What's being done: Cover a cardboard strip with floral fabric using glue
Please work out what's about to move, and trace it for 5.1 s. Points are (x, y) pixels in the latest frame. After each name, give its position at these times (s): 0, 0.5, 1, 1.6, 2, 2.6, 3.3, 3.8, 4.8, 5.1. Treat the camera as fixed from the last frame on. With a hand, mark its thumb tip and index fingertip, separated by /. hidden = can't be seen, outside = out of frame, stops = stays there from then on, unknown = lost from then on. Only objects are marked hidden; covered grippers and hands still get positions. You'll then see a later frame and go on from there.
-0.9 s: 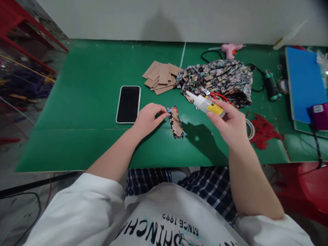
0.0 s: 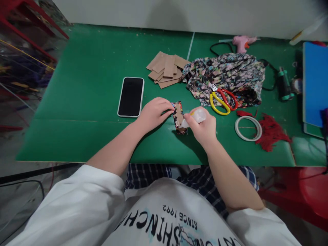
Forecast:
white glue bottle with yellow label: (195, 118) (191, 120) (193, 120) (200, 119) (208, 108) (203, 115) (201, 116) (201, 112) (213, 115) (209, 120)
right hand: (185, 115)/(191, 117) (180, 118)/(188, 122) (183, 117)/(189, 122) (193, 112)/(195, 118) (210, 105)/(203, 99) (197, 107)/(195, 113) (194, 110)/(197, 118) (201, 107)/(196, 100) (202, 109)/(204, 109) (204, 110)/(198, 110)

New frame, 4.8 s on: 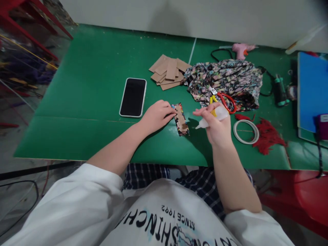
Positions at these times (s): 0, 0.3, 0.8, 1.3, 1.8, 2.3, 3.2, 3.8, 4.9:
white glue bottle with yellow label: (213, 118) (210, 122) (202, 118) (201, 119) (200, 120) (205, 112) (202, 117) (203, 118) (199, 120)
left hand: (177, 115)/(176, 114) (176, 115)/(176, 114) (176, 115)/(176, 115) (178, 134)/(184, 113) (179, 135)/(185, 114) (180, 135)/(186, 111) (180, 132)/(186, 111) (180, 131)/(185, 111) (179, 131)/(181, 106)
right hand: (203, 112)/(205, 112) (205, 112)/(199, 112) (194, 114)/(198, 120) (192, 115)/(196, 120) (191, 115)/(196, 121) (206, 110)/(202, 102) (192, 118)/(196, 113) (197, 114)/(198, 120) (192, 117)/(194, 121)

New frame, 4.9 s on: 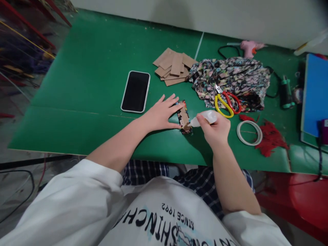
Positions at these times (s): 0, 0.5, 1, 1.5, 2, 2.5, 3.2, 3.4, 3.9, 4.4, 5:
white glue bottle with yellow label: (204, 119) (198, 120) (200, 120) (201, 120) (200, 119) (203, 120) (205, 118) (200, 120) (204, 119) (201, 121) (212, 116)
left hand: (181, 129)/(185, 104) (181, 128)/(185, 105) (182, 128)/(186, 105) (178, 115)/(185, 102) (180, 120)/(190, 109) (183, 121)/(189, 113) stops
right hand: (197, 115)/(199, 120) (191, 117)/(193, 121) (193, 117)/(196, 121) (194, 116)/(195, 121) (193, 117)/(195, 121) (196, 116)/(198, 122) (197, 115)/(201, 122) (193, 117)/(197, 122) (197, 116)/(202, 123) (194, 118)/(197, 122) (211, 109)/(209, 116)

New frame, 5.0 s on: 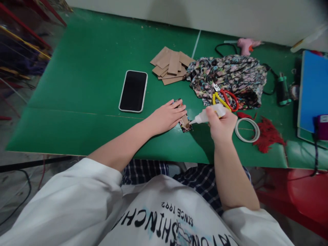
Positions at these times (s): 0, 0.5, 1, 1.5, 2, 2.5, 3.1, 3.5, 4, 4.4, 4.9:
white glue bottle with yellow label: (209, 114) (215, 112) (206, 114) (203, 117) (204, 117) (200, 117) (201, 116) (209, 114) (195, 118) (194, 119) (195, 122)
right hand: (208, 107)/(207, 114) (226, 99)/(214, 114) (202, 109)/(203, 116) (197, 113)/(204, 122) (197, 113)/(203, 122) (193, 113)/(199, 121) (193, 113)/(199, 120) (201, 110)/(204, 116) (189, 116)/(193, 119) (188, 117)/(191, 119) (187, 120)/(192, 124)

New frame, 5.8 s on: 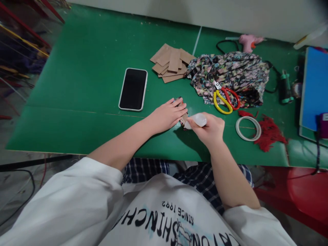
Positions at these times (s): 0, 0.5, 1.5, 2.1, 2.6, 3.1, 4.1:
white glue bottle with yellow label: (196, 121) (204, 118) (197, 118) (195, 118) (196, 120) (202, 119) (202, 119)
right hand: (188, 119)/(195, 125) (195, 114)/(203, 123) (189, 116)/(195, 121) (188, 116)/(193, 121) (188, 118)/(194, 124) (194, 115)/(203, 124) (194, 115)/(201, 124)

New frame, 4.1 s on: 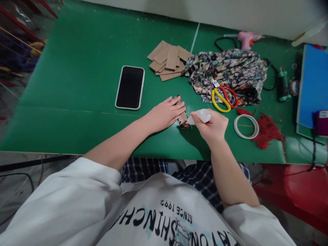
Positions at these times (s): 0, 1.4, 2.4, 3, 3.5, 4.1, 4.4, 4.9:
white glue bottle with yellow label: (199, 117) (217, 118) (241, 108) (215, 111) stops
left hand: (179, 117)/(186, 109) (178, 116)/(185, 111) (178, 116)/(185, 111) (178, 123)/(183, 119) (176, 138)/(177, 136) (180, 134)/(181, 131) (181, 133)/(182, 128) (177, 128)/(176, 125)
right hand: (192, 113)/(199, 122) (215, 116)/(212, 114) (245, 116)/(243, 111) (206, 118)/(216, 104) (192, 138)/(190, 132) (192, 134)/(187, 131) (190, 137)/(186, 126) (192, 133)/(188, 130)

